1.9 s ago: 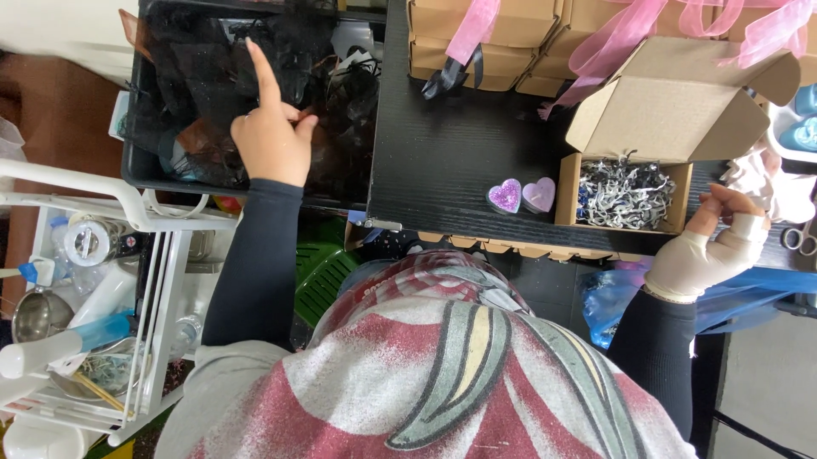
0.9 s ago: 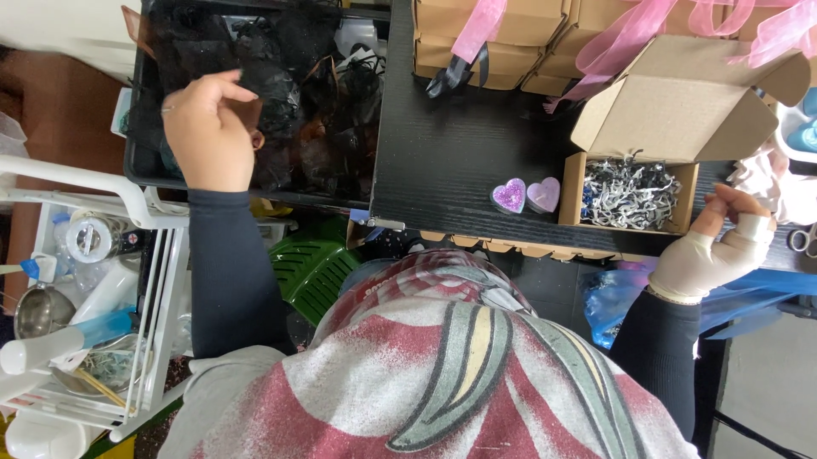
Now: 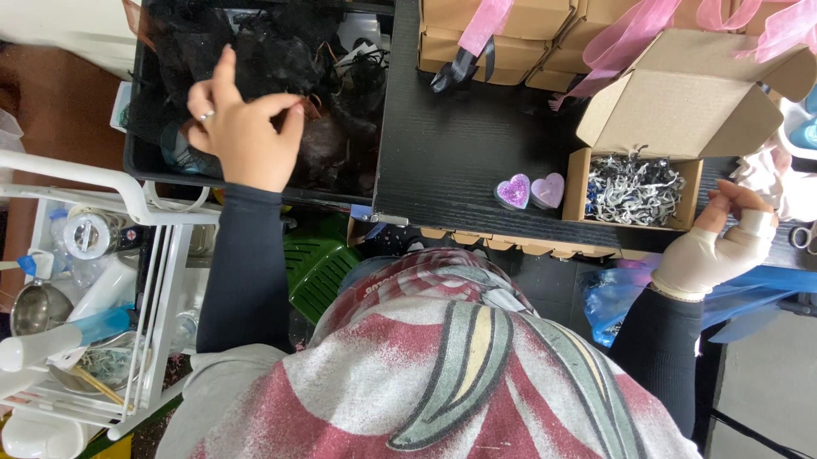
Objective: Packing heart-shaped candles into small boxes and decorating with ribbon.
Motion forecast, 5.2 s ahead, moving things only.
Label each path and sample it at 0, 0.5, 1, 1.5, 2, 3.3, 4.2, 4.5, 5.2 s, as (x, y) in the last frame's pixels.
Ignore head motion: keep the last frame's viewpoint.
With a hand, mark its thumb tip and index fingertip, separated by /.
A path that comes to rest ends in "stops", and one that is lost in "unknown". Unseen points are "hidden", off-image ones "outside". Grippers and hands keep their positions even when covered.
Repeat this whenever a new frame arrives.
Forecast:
pale lilac heart candle: (548, 191) (548, 191) (548, 191) (548, 191) (548, 191) (548, 191) (548, 191) (566, 202) (615, 229)
brown organza pouch: (306, 117) (285, 100) (443, 222) (544, 274) (555, 261) (525, 269) (510, 204) (492, 210) (551, 215)
brown organza pouch: (181, 116) (149, 93) (338, 102) (505, 143) hidden (495, 206) (467, 154) (451, 163) (506, 162)
small cardboard box with shredded paper: (636, 181) (636, 181) (636, 181) (636, 181) (636, 181) (636, 181) (636, 181) (684, 174) (724, 160)
left hand: (296, 117)/(295, 109) (271, 88)/(266, 85) (434, 169)/(423, 177) (573, 221)/(571, 224) (599, 307)/(600, 194) (531, 298)/(543, 242) (501, 223)/(518, 176) (492, 233)/(500, 178) (554, 240)/(554, 194)
right hand: (722, 207)/(717, 194) (728, 211)/(724, 198) (614, 255)/(634, 241) (561, 305)/(595, 293) (573, 301)/(583, 278) (564, 325)/(565, 277) (556, 223)/(572, 161) (547, 206)/(552, 143) (592, 257)/(620, 205)

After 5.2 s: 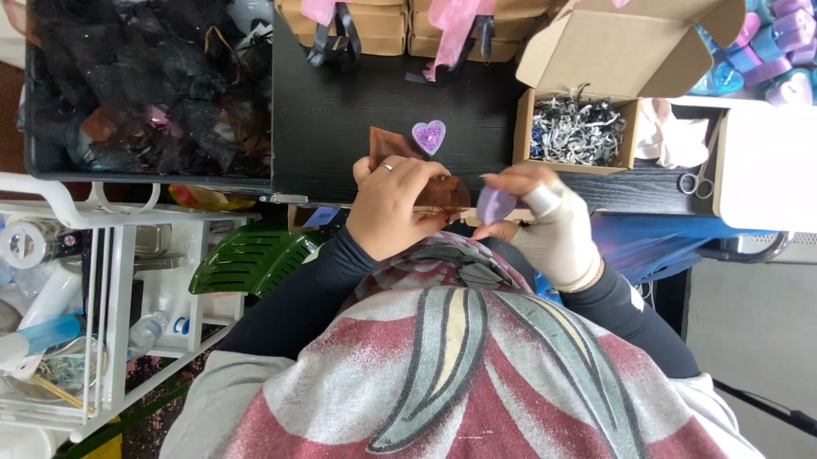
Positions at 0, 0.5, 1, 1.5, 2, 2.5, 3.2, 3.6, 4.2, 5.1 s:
pale lilac heart candle: (494, 204) (465, 204) (441, 197) (422, 192) (425, 196) (429, 200) (435, 196) (462, 199) (590, 147) (563, 152)
brown organza pouch: (442, 195) (439, 198) (435, 197) (425, 190) (419, 187) (430, 187) (438, 186) (465, 190) (599, 138) (567, 140)
brown organza pouch: (389, 144) (392, 148) (385, 149) (377, 145) (371, 142) (334, 135) (341, 145) (349, 150) (473, 115) (457, 122)
small cardboard box with shredded paper: (578, 124) (578, 124) (578, 124) (578, 124) (578, 124) (578, 124) (578, 124) (578, 124) (579, 132) (560, 138)
left hand: (450, 219)/(440, 173) (438, 225)/(439, 180) (448, 219)/(432, 177) (453, 210)/(433, 154) (432, 170)/(431, 154) (395, 146)/(393, 147) (392, 166)/(392, 166) (415, 184)/(404, 175) (534, 169)/(543, 152) (513, 180)/(519, 171)
right hand: (475, 234)/(490, 180) (460, 233)/(467, 179) (445, 227)/(446, 169) (445, 200)/(434, 157) (441, 209)/(411, 198) (467, 193)/(461, 161) (444, 191)/(475, 150) (474, 186)/(493, 165) (613, 123)/(651, 122) (572, 147)/(590, 141)

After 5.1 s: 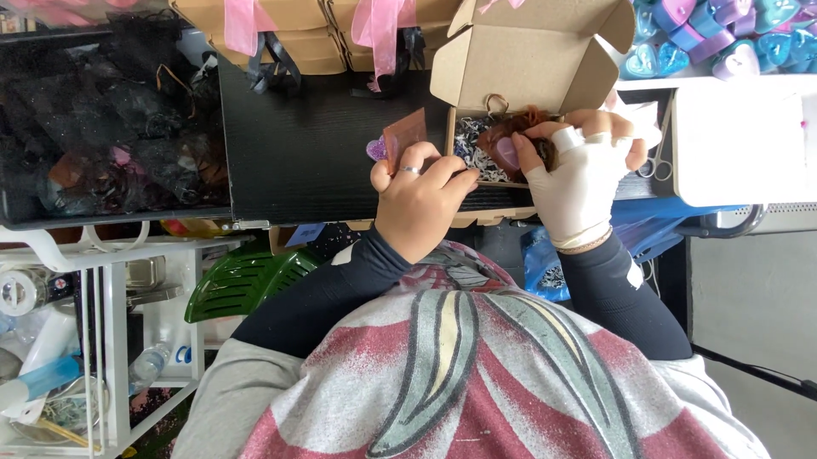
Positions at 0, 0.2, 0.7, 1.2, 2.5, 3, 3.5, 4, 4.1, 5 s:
pale lilac heart candle: (509, 152) (511, 147) (513, 146) (511, 146) (487, 156) stops
purple glitter heart candle: (378, 149) (378, 149) (378, 149) (384, 153) (451, 234) (422, 224) (429, 215) (433, 226) (434, 223) (417, 202)
brown organza pouch: (509, 140) (508, 141) (511, 141) (508, 140) (483, 152) stops
brown organza pouch: (405, 134) (400, 134) (289, 140) (304, 140) (384, 166) (379, 169) (377, 187) (386, 211) (388, 210) (395, 204)
left hand: (467, 184)/(472, 174) (474, 188)/(476, 167) (400, 171)/(367, 125) (400, 174)/(377, 139) (358, 182)/(325, 131) (358, 177)/(317, 140) (356, 191)/(337, 155) (406, 238)/(384, 150) (404, 234)/(389, 155) (408, 218)/(404, 181)
right hand: (520, 145)/(536, 138) (509, 147)/(533, 125) (501, 161)/(532, 123) (499, 167)/(528, 130) (467, 261)/(430, 223) (426, 254)/(400, 210) (423, 246)/(408, 197) (429, 262)/(406, 213) (430, 259)/(410, 211) (402, 241)/(416, 180)

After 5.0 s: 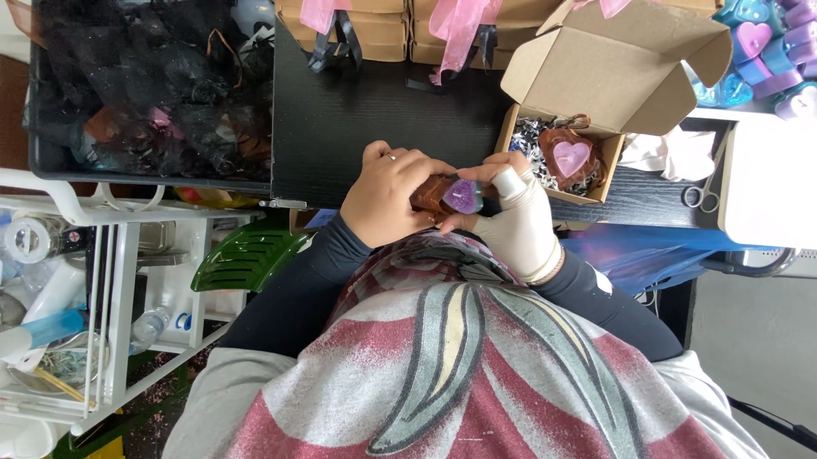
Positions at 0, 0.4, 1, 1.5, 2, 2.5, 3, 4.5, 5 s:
purple glitter heart candle: (462, 196) (436, 188) (424, 185) (413, 182) (415, 182) (420, 181) (414, 183) (528, 174) (530, 169)
brown organza pouch: (434, 195) (426, 188) (425, 182) (416, 178) (419, 175) (425, 180) (419, 179) (540, 167) (537, 167)
small cardboard box with shredded paper: (559, 147) (559, 147) (559, 147) (559, 147) (559, 147) (559, 147) (559, 147) (556, 157) (548, 165)
left hand: (445, 212)/(448, 174) (448, 215)/(441, 169) (442, 203)/(439, 141) (438, 204)/(435, 137) (420, 143)/(424, 128) (402, 118)/(404, 92) (388, 158)/(356, 110) (503, 193)/(506, 171) (529, 187)/(523, 159)
right hand: (439, 233)/(464, 174) (432, 219)/(450, 173) (426, 207)/(435, 161) (438, 180)/(434, 156) (436, 181)/(443, 155) (473, 196)/(471, 166) (434, 196)/(451, 152) (538, 155)/(568, 122) (551, 153)/(560, 134)

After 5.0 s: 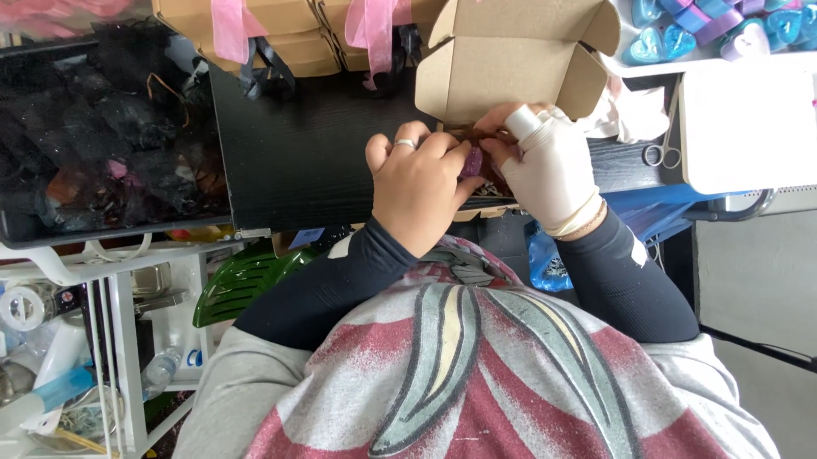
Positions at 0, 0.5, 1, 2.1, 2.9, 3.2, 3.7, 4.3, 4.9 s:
pale lilac heart candle: (507, 150) (507, 150) (507, 150) (484, 203) hidden hidden hidden hidden hidden
purple glitter heart candle: (468, 162) (474, 161) (474, 163) (437, 203) hidden hidden hidden hidden hidden
brown organza pouch: (506, 146) (506, 146) (506, 146) (487, 206) hidden hidden hidden hidden hidden
brown organza pouch: (475, 159) (474, 159) (474, 159) (440, 208) hidden hidden hidden hidden hidden
small cardboard box with shredded paper: (489, 150) (489, 150) (489, 150) (471, 204) (462, 215) (452, 204) (452, 212) (462, 219) (517, 191)
left hand: (476, 179)/(464, 152) (475, 179)/(476, 144) (467, 188)/(416, 120) (459, 250)/(410, 147) (439, 257)/(415, 202) (433, 244)/(382, 160) (427, 247)/(379, 163) (441, 254)/(420, 233) (477, 241)/(468, 160)
right hand: (488, 143)/(490, 123) (520, 153)/(515, 139) (550, 195)/(625, 136) (480, 255)/(543, 142) (487, 249)/(506, 190) (466, 231)/(534, 134) (470, 247)/(543, 136) (489, 243)/(524, 215) (573, 245)/(607, 245)

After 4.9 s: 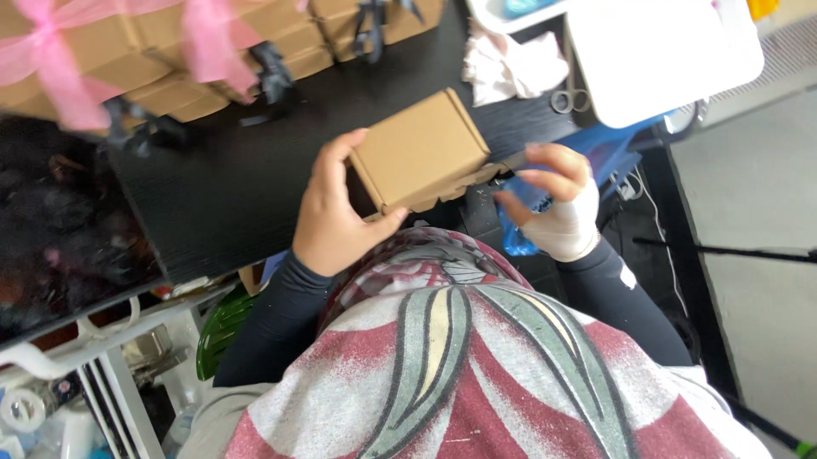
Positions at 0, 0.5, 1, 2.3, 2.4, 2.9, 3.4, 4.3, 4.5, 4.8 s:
small cardboard box with shredded paper: (419, 152) (461, 140) (471, 144) (472, 129) stops
pink sheer ribbon: hidden (579, 169) (571, 171) (598, 188) (607, 205) (499, 221) (433, 218) (424, 241) (418, 230) (402, 237)
left hand: (402, 214)/(361, 135) (434, 202)/(392, 117) (445, 206)/(398, 118) (443, 197)/(355, 112) (433, 196)/(360, 129) (491, 237)/(478, 194) (325, 242)/(316, 190) (427, 241)/(426, 190) (411, 228)/(398, 173) (380, 256)/(374, 203)
right hand: (504, 191)/(526, 180) (559, 172)/(565, 165) (555, 151)/(547, 147) (628, 188)/(619, 165) (628, 204)/(617, 181) (515, 211)/(501, 193) (537, 205)/(527, 202) (440, 253)/(396, 198) (432, 232)/(402, 183) (490, 241)/(458, 193)

